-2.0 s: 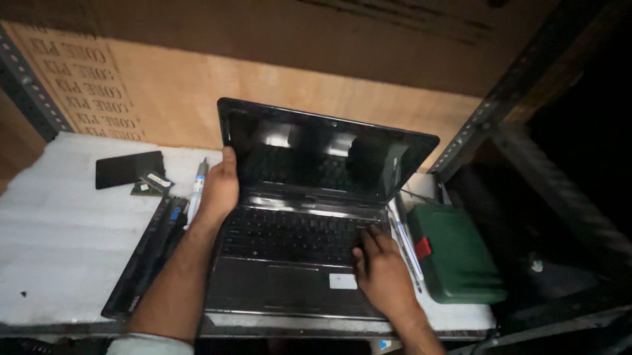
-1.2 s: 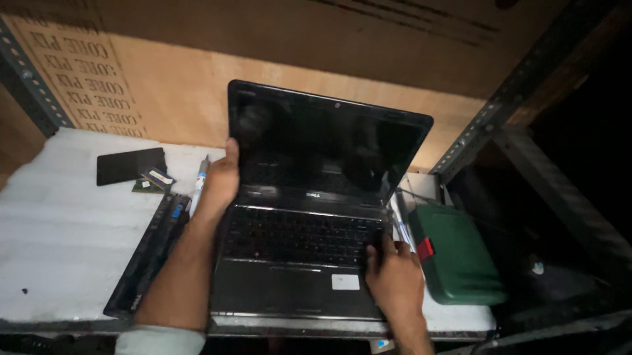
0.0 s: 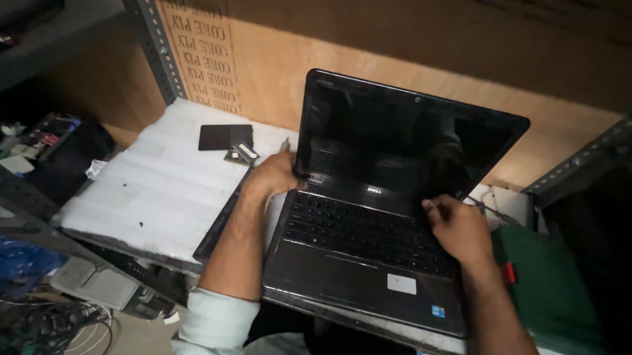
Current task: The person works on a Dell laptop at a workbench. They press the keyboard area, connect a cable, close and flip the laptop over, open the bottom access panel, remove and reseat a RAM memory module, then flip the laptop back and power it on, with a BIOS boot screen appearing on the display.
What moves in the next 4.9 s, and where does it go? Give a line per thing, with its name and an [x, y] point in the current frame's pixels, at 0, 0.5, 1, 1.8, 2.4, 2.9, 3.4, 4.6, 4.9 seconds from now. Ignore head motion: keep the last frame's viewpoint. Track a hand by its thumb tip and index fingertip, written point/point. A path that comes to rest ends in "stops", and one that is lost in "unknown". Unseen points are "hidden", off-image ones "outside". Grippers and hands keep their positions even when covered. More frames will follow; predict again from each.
left hand: [302, 187]/[304, 169] [299, 186]/[296, 164] [293, 170]/[289, 163] [290, 169]/[287, 168] [291, 173]/[288, 172] [298, 193]/[287, 183] [298, 206]/[290, 183] [302, 163]/[295, 173] [315, 182]/[306, 187]
right hand: [426, 205]/[430, 204] [423, 200]/[428, 210] [455, 208]/[463, 209] [452, 209]/[458, 205] [450, 215]/[457, 209] [451, 218]/[464, 207] [442, 214]/[456, 214] [408, 226]/[408, 217] [406, 227]/[405, 218]

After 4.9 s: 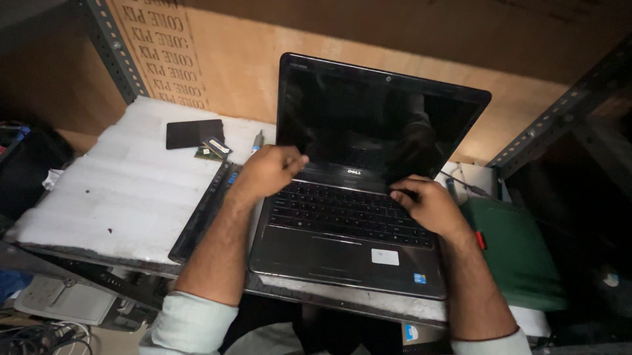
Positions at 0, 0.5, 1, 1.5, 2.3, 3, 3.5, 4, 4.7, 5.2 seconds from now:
black power cable: [466, 184] hidden hidden hidden hidden [457, 179] [452, 178] [443, 172] stops
left hand: [305, 158]/[297, 164] [271, 142]/[270, 144] [274, 142]/[274, 142] [275, 139]/[274, 141] [278, 142]/[271, 147] [283, 173]/[270, 165] [285, 171]/[271, 154] [284, 166]/[272, 152] [283, 166]/[274, 150] [283, 164]/[275, 148]
right hand: [393, 195]/[391, 188] [421, 190]/[420, 188] [431, 182]/[435, 185] [426, 182]/[435, 183] [424, 181]/[436, 179] [473, 167]/[472, 165] [427, 149]/[424, 136] [417, 160]/[416, 150] [415, 172]/[416, 161] [413, 155]/[413, 145]

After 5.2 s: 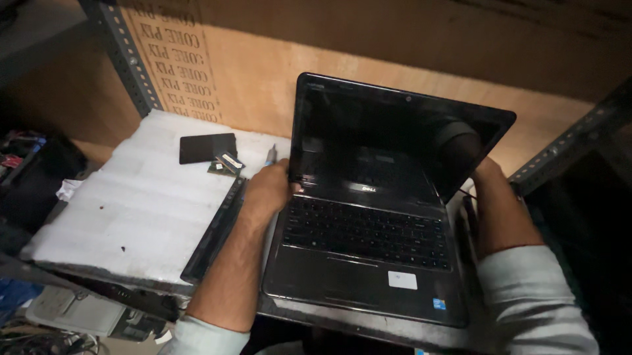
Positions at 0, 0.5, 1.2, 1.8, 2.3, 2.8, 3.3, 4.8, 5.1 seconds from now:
black Dell laptop: [367, 198] [364, 200] [363, 199] [362, 201] [362, 204] [363, 207] [367, 210] hidden [343, 206]
left hand: [298, 188]/[290, 170] [294, 189]/[285, 172] [293, 188]/[287, 170] [282, 182]/[284, 165] [283, 178]/[286, 163] [283, 177]/[285, 164] [301, 152]/[294, 136] unknown
right hand: [432, 177]/[432, 166] [433, 196]/[428, 187] [429, 187]/[430, 187] [484, 217]/[480, 209] [524, 288]/[527, 280] [455, 342]/[458, 322] [423, 343]/[438, 300] outside outside

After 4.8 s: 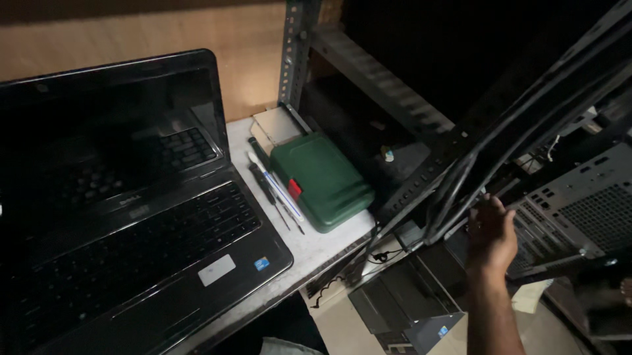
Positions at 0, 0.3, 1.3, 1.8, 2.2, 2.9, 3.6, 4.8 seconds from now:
black Dell laptop: hidden [136, 211] [136, 204] [140, 208] [146, 203] [144, 200] [159, 248] [132, 174]
right hand: [516, 212]/[492, 193] [493, 202]/[472, 192] [511, 186]/[502, 162] [505, 137]/[488, 132] unknown

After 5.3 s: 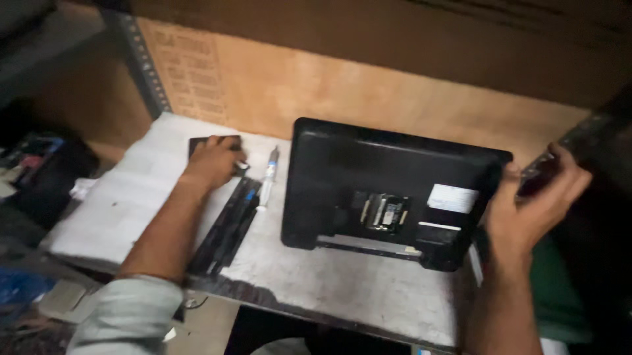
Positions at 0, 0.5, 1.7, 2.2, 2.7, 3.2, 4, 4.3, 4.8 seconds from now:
black Dell laptop: [387, 194] [385, 190] [385, 190] [385, 190] [385, 190] [380, 195] [378, 195] [377, 196] [381, 207]
blue RAM module with white label: [240, 166] hidden [367, 229] [389, 210] [395, 220] [388, 223] stops
left hand: [235, 171]/[243, 162] [235, 131]/[232, 127] [371, 209]/[368, 195] [372, 218]/[377, 209] [329, 182]/[323, 173] [314, 166]/[291, 140] [310, 168]/[297, 147] [310, 168]/[296, 148] [351, 202]/[337, 178]
right hand: [515, 170]/[543, 155] [587, 336]/outside [380, 251]/[379, 205] [391, 227]/[404, 189] [399, 246]/[409, 203] [387, 250]/[400, 205] [387, 249]/[396, 210] [383, 251]/[396, 208] [384, 252]/[395, 213]

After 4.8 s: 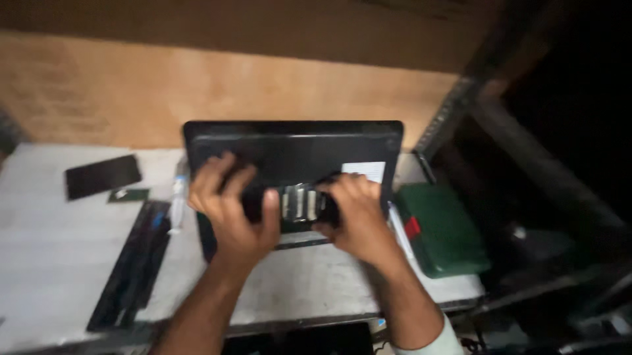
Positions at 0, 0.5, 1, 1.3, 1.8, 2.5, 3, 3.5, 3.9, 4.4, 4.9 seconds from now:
blue RAM module with white label: [313, 204] [336, 241] [310, 269] [335, 270] [398, 275] [493, 247] [435, 248] [395, 299] [368, 270] [364, 263] [321, 198]
black power cable: hidden hidden hidden hidden hidden [524, 264] [493, 254] [448, 293] hidden hidden hidden
left hand: [269, 189]/[248, 168] [342, 251]/[340, 243] [319, 280]/[319, 275] [342, 283]/[340, 277] [411, 284]/[412, 272] [501, 270]/[497, 241] [444, 258]/[439, 246] [406, 316]/[401, 310] [372, 260]/[387, 268] [351, 244]/[349, 230] [215, 142]/[183, 115]
right hand: [317, 231]/[319, 191] [344, 295]/[366, 248] [570, 332]/[581, 330] [590, 333]/[564, 343] outside/[631, 306] [589, 227]/[579, 227] [615, 276]/[598, 270] unknown

